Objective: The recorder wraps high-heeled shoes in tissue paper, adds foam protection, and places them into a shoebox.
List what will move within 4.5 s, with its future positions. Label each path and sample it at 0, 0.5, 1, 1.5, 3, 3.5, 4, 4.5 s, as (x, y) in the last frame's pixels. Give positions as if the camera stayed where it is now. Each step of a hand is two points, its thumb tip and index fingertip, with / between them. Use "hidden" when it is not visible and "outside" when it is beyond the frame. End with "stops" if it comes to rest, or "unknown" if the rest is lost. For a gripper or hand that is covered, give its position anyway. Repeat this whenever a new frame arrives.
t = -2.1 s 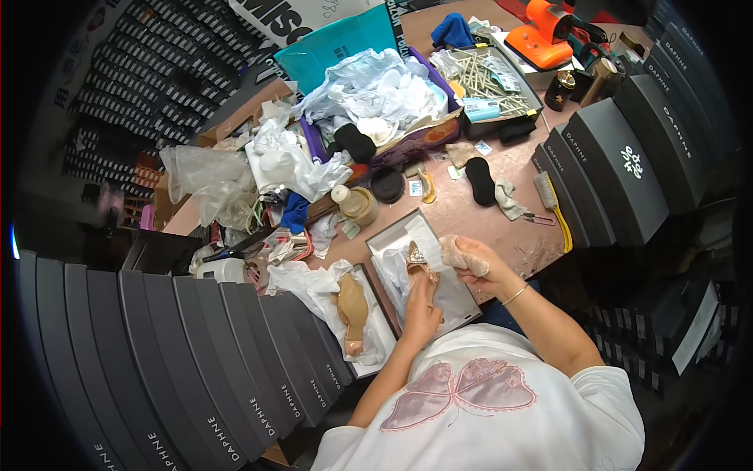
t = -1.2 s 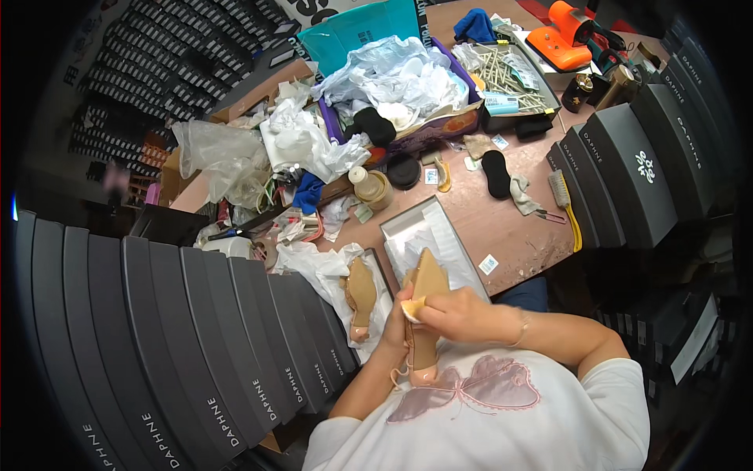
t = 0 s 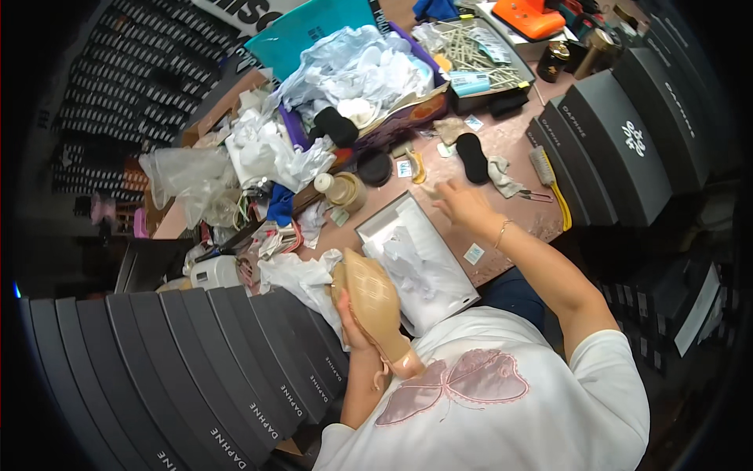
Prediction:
beige jeweled high-heeled shoe: (376, 311) (397, 298) (422, 238) stops
white tissue paper sheet: (406, 261) (389, 237) (395, 253) (394, 270) (423, 270) (429, 262) (428, 261) (422, 258)
left hand: (338, 290)/(369, 273) (360, 276)/(368, 265) (385, 251)/(375, 237) (346, 268)/(337, 257) (359, 291)/(359, 283) (358, 284)/(358, 282) (354, 285)/(351, 274) (361, 285)/(365, 282)
right hand: (432, 211)/(433, 197) (431, 225)/(424, 219) (440, 227)/(439, 218) (460, 243)/(456, 234) (504, 217)/(506, 210) (515, 202)/(515, 200) (516, 211)/(518, 208) (489, 210)/(480, 201)

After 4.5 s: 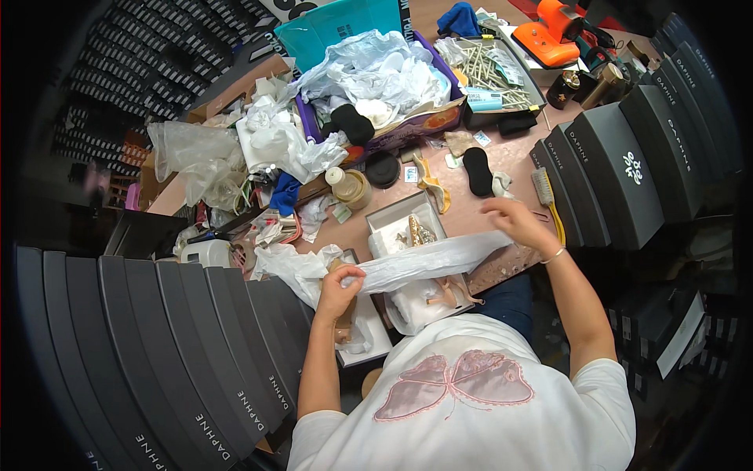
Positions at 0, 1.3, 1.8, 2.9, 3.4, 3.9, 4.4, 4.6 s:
white tissue paper sheet: (424, 260) (321, 99) (347, 64) (302, 66) stops
white tissue paper sheet: hidden hidden hidden hidden hidden (392, 72) (394, 41) (412, 33)
left hand: (359, 281)/(362, 278) (327, 126)/(328, 125) (342, 81)/(337, 74) (353, 131)/(344, 126) (350, 122)/(348, 118) (385, 97)/(383, 82) (400, 123)/(392, 118) (396, 89)/(379, 73)
right hand: (494, 221)/(485, 212) (490, 220)/(487, 219) (486, 214)/(483, 212) (390, 77)/(388, 73) (409, 91)/(410, 88) (391, 79)/(388, 80) (417, 40)/(424, 35) (438, 43)/(446, 45)

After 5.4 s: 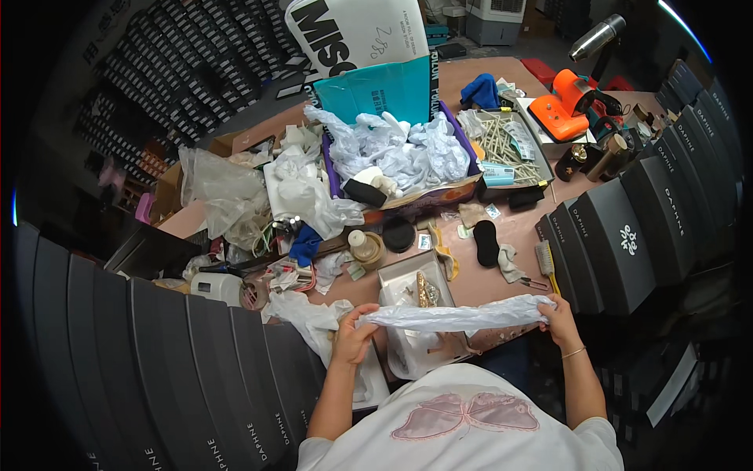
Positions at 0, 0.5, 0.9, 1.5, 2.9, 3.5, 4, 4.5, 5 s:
white tissue paper sheet: (456, 316) (414, 326) (425, 306) (447, 321) (388, 299) (440, 331) (439, 329) (435, 333) (432, 329)
left hand: (376, 322)/(376, 304) (383, 309)/(371, 293) (406, 314)/(408, 309) (392, 315)/(397, 318) (359, 355)/(370, 336) (374, 341)/(350, 318) (394, 346)/(383, 329) (364, 346)/(363, 334) (360, 337)/(366, 338)
right hand: (538, 306)/(540, 301) (444, 337)/(443, 326) (454, 308)/(449, 306) (493, 306)/(491, 307) (403, 374)/(386, 359) (498, 310)/(497, 302) (496, 303)/(492, 297) (519, 301)/(517, 297) (515, 289)/(512, 279)

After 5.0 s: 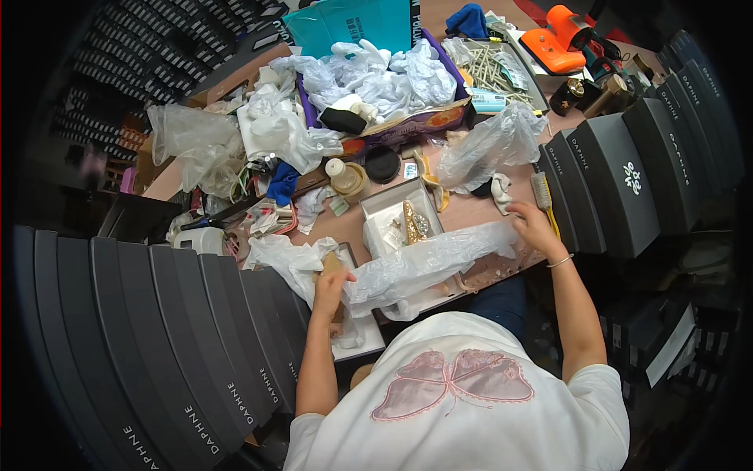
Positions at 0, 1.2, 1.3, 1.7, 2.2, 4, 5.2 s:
beige jeweled high-heeled shoe: (416, 230) (413, 247) (407, 260) (399, 241) (379, 233) (453, 320) (425, 325)
white tissue paper sheet: (424, 265) (463, 204) (457, 197) (428, 173) (416, 223) (392, 248) (403, 300)
left hand: (347, 277)/(353, 277) (413, 250)/(406, 241) (399, 251)/(406, 243) (396, 228)/(391, 219) (373, 229)/(366, 220) (420, 273)/(421, 258) (427, 289)/(434, 274)
right hand: (512, 222)/(508, 211) (496, 243)/(490, 228) (496, 229)/(488, 210) (476, 205)/(466, 181) (440, 237)/(437, 234) (465, 284)/(461, 269) (438, 286)/(424, 278)

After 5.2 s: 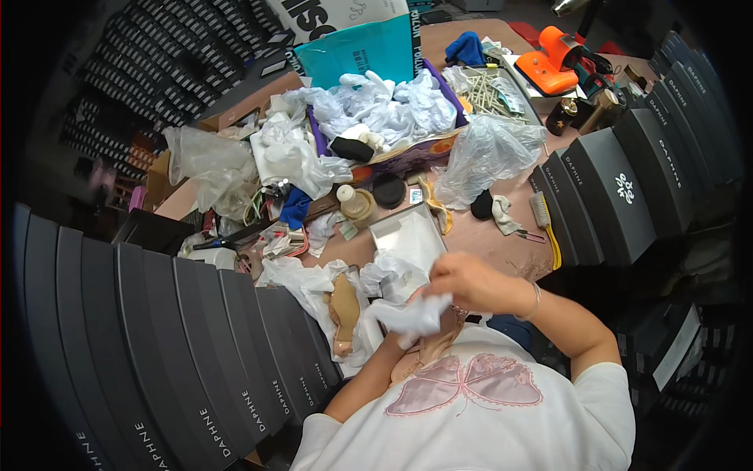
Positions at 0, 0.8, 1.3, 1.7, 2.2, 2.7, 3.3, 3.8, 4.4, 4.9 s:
beige jeweled high-heeled shoe: (433, 339) (436, 318) (434, 297) (451, 310) (450, 314) (449, 304) (493, 297) (501, 266) stops
white tissue paper sheet: (412, 316) (444, 309) (434, 261) (442, 267) (436, 271) (431, 262) (475, 254) (479, 235) stops
translucent white tissue sheet: (487, 155) (487, 155) (487, 155) (487, 155) (487, 155) (487, 155) (487, 155) (487, 155) (473, 164) (502, 178)
crumpled white tissue paper: (386, 274) (386, 274) (386, 274) (386, 274) (386, 274) (386, 274) (386, 274) (386, 274) (378, 280) (388, 237)
left hand: (434, 306)/(441, 292) (440, 317)/(438, 287) (430, 271)/(417, 248) (442, 278)/(422, 246) (433, 285)/(418, 252) (435, 279)/(417, 249) (484, 278)/(461, 247) (410, 317)/(403, 311) (354, 283)/(353, 273) (387, 247)/(399, 241)
right hand: (444, 299)/(431, 292) (478, 296)/(469, 288) (450, 258)/(454, 252) (435, 307)/(438, 297) (449, 313)/(448, 309) (442, 273)/(447, 256) (492, 265)/(490, 245) (493, 182)/(492, 162) (496, 139)/(492, 115) (499, 141)/(492, 142)

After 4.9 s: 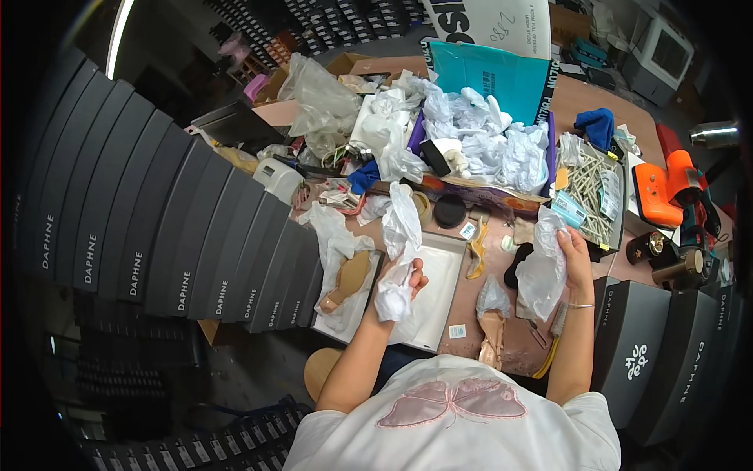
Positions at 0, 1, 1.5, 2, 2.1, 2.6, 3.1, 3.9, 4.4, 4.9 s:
beige jeweled high-heeled shoe: (348, 279) (348, 279) (348, 279) (348, 279) (348, 279) (348, 279) (348, 279) (348, 279) (348, 279) (367, 278)
translucent white tissue sheet: (542, 266) (551, 241) (542, 239) (454, 319) (439, 328) (416, 322) (419, 323) (412, 330) (411, 324) (428, 303)
crumpled white tissue paper: (399, 250) (488, 156) hidden hidden hidden hidden hidden hidden hidden hidden
left hand: (399, 256)/(412, 258) (484, 180)/(482, 179) (481, 174)/(481, 163) (417, 336)/(414, 323) (391, 344)/(386, 333) (347, 330)/(349, 323) (366, 355)/(368, 346) (349, 337)/(346, 334) (328, 309)/(324, 293) (375, 305)/(367, 295)
right hand: (559, 232)/(554, 228) (583, 247)/(570, 233) (572, 244)/(561, 230) (505, 313)/(503, 298) (505, 323)/(505, 309) (487, 273)/(491, 268) (491, 292)/(491, 285) (472, 279)/(466, 262) (445, 325)/(449, 318) (456, 316)/(462, 312)

